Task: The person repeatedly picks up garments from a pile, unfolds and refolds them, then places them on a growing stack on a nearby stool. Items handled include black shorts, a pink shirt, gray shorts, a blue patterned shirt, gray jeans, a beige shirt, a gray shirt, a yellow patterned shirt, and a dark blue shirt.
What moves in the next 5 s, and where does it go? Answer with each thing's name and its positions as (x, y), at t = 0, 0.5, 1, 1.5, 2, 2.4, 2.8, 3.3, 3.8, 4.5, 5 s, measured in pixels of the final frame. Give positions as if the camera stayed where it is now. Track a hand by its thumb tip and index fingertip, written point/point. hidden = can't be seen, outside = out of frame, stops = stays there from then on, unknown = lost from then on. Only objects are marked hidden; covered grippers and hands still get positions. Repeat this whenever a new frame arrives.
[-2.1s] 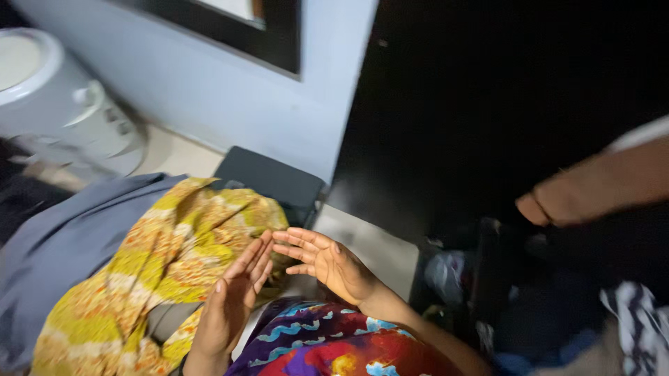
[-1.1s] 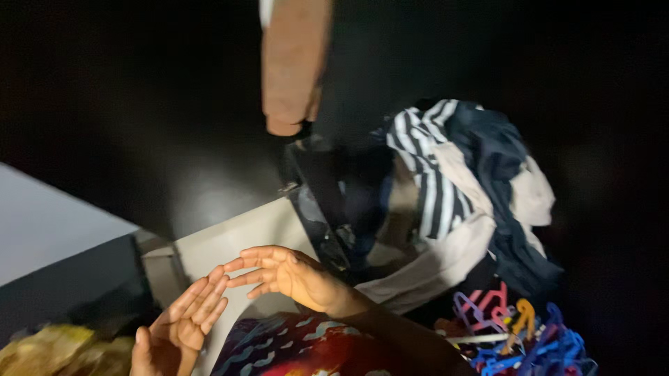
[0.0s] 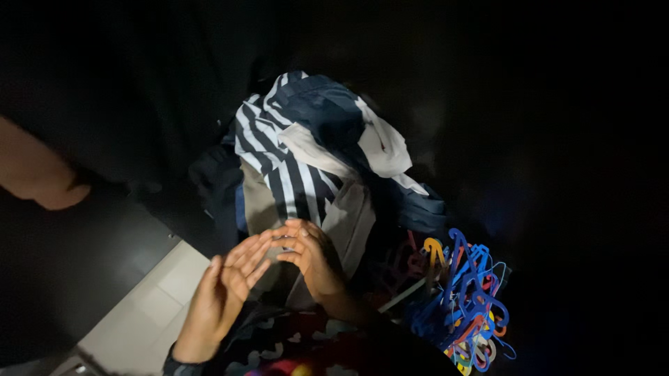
dark blue trousers: (332, 123) (332, 123) (317, 137) (312, 148) (269, 188) (205, 246) (165, 320) (97, 372) outside outside outside
left hand: (217, 252)/(258, 237) (275, 177)/(298, 173) (273, 181)/(290, 181) (271, 188)/(278, 184) (220, 209)/(229, 199) (134, 243)/(147, 212) (128, 298)/(137, 269) outside outside outside outside
right hand: (304, 228)/(286, 222) (310, 183)/(320, 167) (314, 172)/(320, 163) (302, 178)/(301, 167) (302, 207)/(310, 188) (258, 251)/(251, 229) (226, 307)/(222, 295) (201, 300)/(183, 287) outside/(11, 370) outside outside

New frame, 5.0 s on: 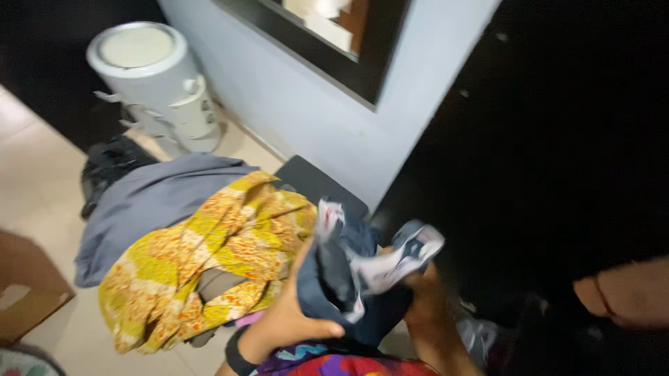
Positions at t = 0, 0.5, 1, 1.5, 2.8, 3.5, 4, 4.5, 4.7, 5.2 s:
dark blue trousers: (355, 282) (321, 251) (282, 207) (162, 179) (183, 219) stops
left hand: (337, 331)/(311, 240) (305, 252)/(294, 222) (258, 185)/(251, 164) (117, 175)/(131, 154) (222, 184)/(195, 168) (283, 208)/(254, 192) (231, 229)/(273, 207) (302, 271)/(344, 249) (336, 283)/(383, 264) (452, 349)/(487, 331)
right hand: (411, 266)/(397, 245) (334, 242)/(334, 216) (304, 235)/(291, 206) (288, 183)/(279, 166) (315, 192)/(293, 172) (286, 199)/(283, 195) (324, 211)/(296, 203) (416, 274)/(371, 246) (468, 307)/(413, 266) outside/(533, 348)

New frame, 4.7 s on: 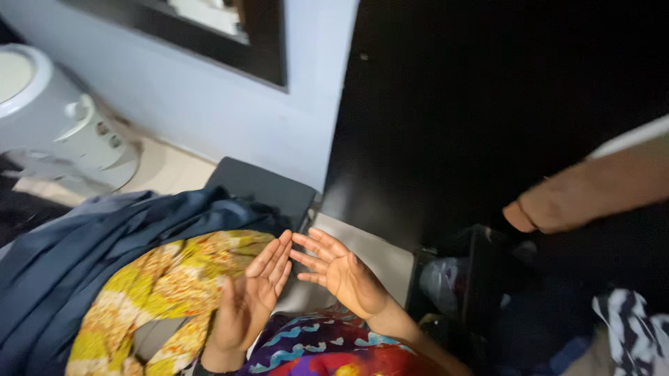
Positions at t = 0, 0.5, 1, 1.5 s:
left hand: (223, 274)/(278, 238) (340, 295)/(381, 266) (516, 343)/(528, 324) outside
right hand: (353, 253)/(309, 231) (476, 314)/(417, 266) outside/(596, 350) outside

